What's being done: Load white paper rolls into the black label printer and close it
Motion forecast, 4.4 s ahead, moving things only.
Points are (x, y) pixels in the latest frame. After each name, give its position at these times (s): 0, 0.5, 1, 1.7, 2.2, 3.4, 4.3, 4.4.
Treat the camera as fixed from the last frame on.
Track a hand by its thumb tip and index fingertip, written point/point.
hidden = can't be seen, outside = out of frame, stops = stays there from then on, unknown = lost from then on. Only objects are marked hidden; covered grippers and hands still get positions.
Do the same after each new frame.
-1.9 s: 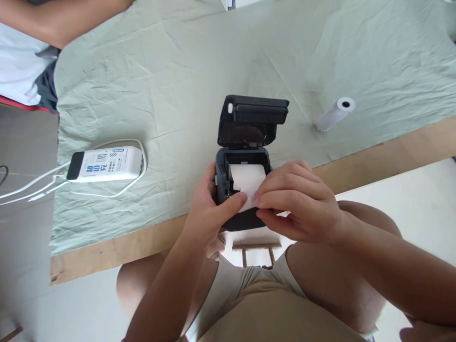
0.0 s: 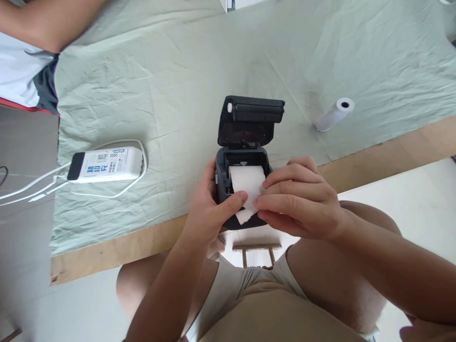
black label printer: (244, 176) (244, 176) (246, 177) (245, 187) (244, 186) (246, 176) stops
white paper roll with wide black core: (247, 179) (246, 178) (248, 183) (251, 207) (249, 207) (310, 130) (284, 139) (284, 139)
left hand: (251, 191)/(229, 158) (250, 189)/(230, 158) (250, 203)/(231, 156) (237, 173)/(233, 159) (217, 160)/(229, 170) (223, 164)/(233, 167) (225, 161)/(234, 164) (227, 160)/(234, 165)
right hand: (258, 208)/(255, 206) (250, 227)/(254, 219) (274, 161)/(291, 103) (251, 182)/(239, 149) (259, 187)/(257, 155) (299, 135)/(296, 121) (351, 111)/(355, 79) (318, 122)/(338, 90)

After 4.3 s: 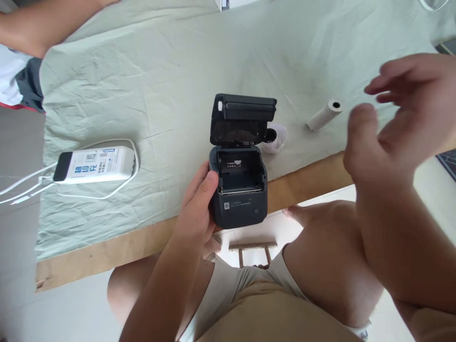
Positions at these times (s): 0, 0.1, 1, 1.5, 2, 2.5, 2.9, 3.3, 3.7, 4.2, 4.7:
black label printer: (239, 174) (239, 174) (240, 173) (237, 176) (237, 173) (240, 178) (241, 188) (241, 187) (235, 183) (238, 184) (239, 175)
white paper roll with narrow core: (324, 115) (327, 113) (282, 168) (236, 180) (239, 179) (243, 182) (244, 213) (246, 209) (239, 198) (244, 195) (239, 180)
left hand: (217, 161)/(228, 164) (219, 160)/(228, 165) (218, 163)/(229, 166) (219, 163)/(230, 167) (246, 196)/(213, 148) (245, 191)/(216, 148) (234, 179)/(232, 168) (220, 165)/(229, 166) (203, 158)/(217, 173) (212, 164)/(220, 178) (209, 159)/(221, 176)
right hand: (340, 111)/(343, 81) (310, 122)/(328, 91) (269, 178)/(284, 156) (254, 177)/(259, 193) (249, 209)/(250, 210) (276, 165)/(291, 136) (253, 189)/(288, 188) (256, 188)/(286, 189) (252, 195)/(281, 184) (260, 179)/(292, 182) (248, 170)/(249, 170)

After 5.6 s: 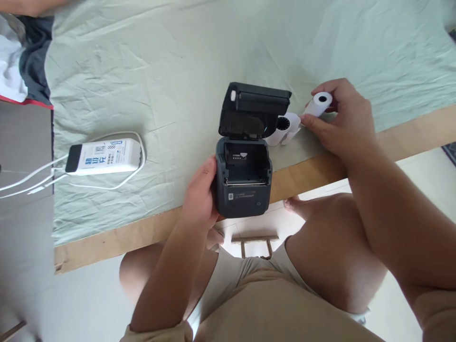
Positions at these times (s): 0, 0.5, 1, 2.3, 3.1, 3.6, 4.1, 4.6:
black label printer: (244, 164) (244, 163) (245, 164) (246, 176) (242, 175) (240, 171) (242, 165) (242, 163)
white paper roll with wide black core: (279, 130) (279, 130) (301, 115) (253, 189) (247, 188) (245, 178) (244, 155) (243, 162)
left hand: (215, 151)/(232, 164) (215, 149)/(231, 161) (217, 147)/(231, 160) (251, 181)/(228, 143) (214, 150)/(225, 160) (217, 151)/(226, 154) (211, 150)/(229, 153) (217, 147)/(231, 154)
right hand: (298, 123)/(307, 99) (280, 142)/(281, 110) (292, 136)/(307, 105) (272, 153)/(264, 127) (261, 174)/(258, 147) (260, 162)/(264, 158) (271, 128)/(269, 144) (250, 154)/(256, 159)

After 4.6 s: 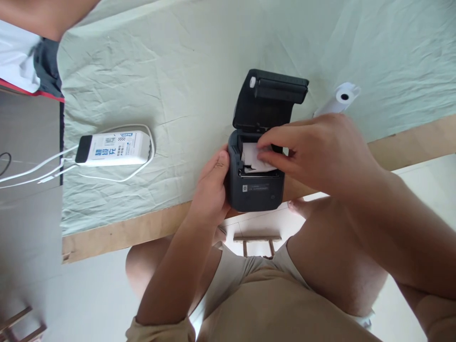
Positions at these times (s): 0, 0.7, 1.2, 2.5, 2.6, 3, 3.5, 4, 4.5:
white paper roll with wide black core: (257, 157) (287, 133) (305, 123) (319, 126) (321, 127) (317, 124) (301, 120) (289, 127) (283, 127)
left hand: (231, 140)/(245, 147) (229, 144)/(244, 151) (224, 143)/(240, 153) (225, 144)/(242, 154) (225, 144)/(242, 154) (225, 144)/(239, 154) (223, 146)/(236, 155) (223, 144)/(237, 153) (223, 145)/(241, 150)
right hand: (263, 149)/(269, 155) (287, 145)/(272, 114) (291, 129)/(292, 124) (285, 128)/(285, 122) (286, 126)/(286, 119) (303, 104)/(297, 109) (283, 127)/(290, 114) (286, 138)/(282, 108) (333, 109)/(351, 70)

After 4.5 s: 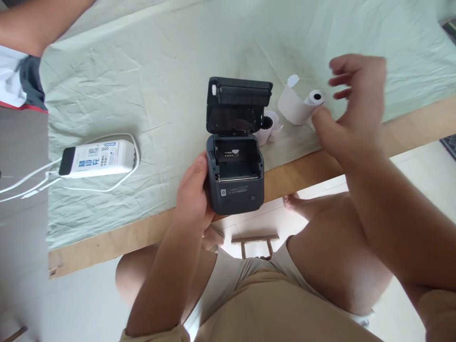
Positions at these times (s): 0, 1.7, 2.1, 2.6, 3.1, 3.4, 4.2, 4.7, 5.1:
black label printer: (235, 161) (235, 159) (236, 162) (236, 162) (237, 162) (237, 164) (235, 173) (233, 171) (236, 167)
white paper roll with narrow core: (309, 105) (308, 119) (255, 162) (235, 165) (238, 170) (238, 170) (239, 191) (236, 188) (244, 173)
left hand: (204, 151)/(221, 155) (205, 146)/(224, 156) (222, 153)/(229, 156) (218, 157)/(225, 158) (241, 182)/(214, 140) (243, 180)/(216, 140) (224, 160)/(222, 150) (202, 150)/(216, 162) (204, 148)/(220, 163)
right hand: (308, 110)/(319, 72) (299, 129)/(295, 99) (255, 160)/(257, 152) (243, 164)/(238, 177) (262, 164)/(260, 157) (271, 142)/(270, 101) (249, 173)/(284, 174) (249, 183)/(279, 170) (267, 154)/(291, 161)

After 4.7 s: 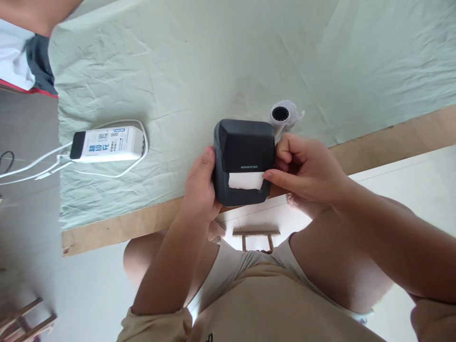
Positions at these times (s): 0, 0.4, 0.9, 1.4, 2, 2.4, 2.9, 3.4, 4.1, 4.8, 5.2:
black label printer: (244, 162) (248, 158) (248, 152) stops
white paper roll with wide black core: (280, 119) (280, 119) (280, 119) (280, 119) (280, 119) (279, 117) (282, 116) (305, 94) (246, 142) (242, 156) (248, 159)
white paper roll with narrow core: (246, 180) (255, 165) (249, 156) (425, 35) (330, 92) stops
left hand: (212, 139)/(226, 152) (216, 137)/(230, 153) (214, 138)/(235, 149) (218, 136)/(237, 148) (219, 134)/(237, 148) (223, 137)/(236, 146) (221, 135)/(238, 147) (233, 142)/(235, 145) (236, 145)/(235, 142) (237, 146)/(236, 147) (248, 164)/(233, 141)
right hand: (260, 175)/(293, 163) (284, 144)/(310, 153) (259, 149)/(254, 145) (371, 49)/(325, 36) (320, 104)/(338, 61) (269, 134)/(276, 81) (283, 129)/(272, 103) (296, 111)/(311, 72) (256, 141)/(252, 143) (243, 182)/(242, 192) (286, 131)/(304, 64)

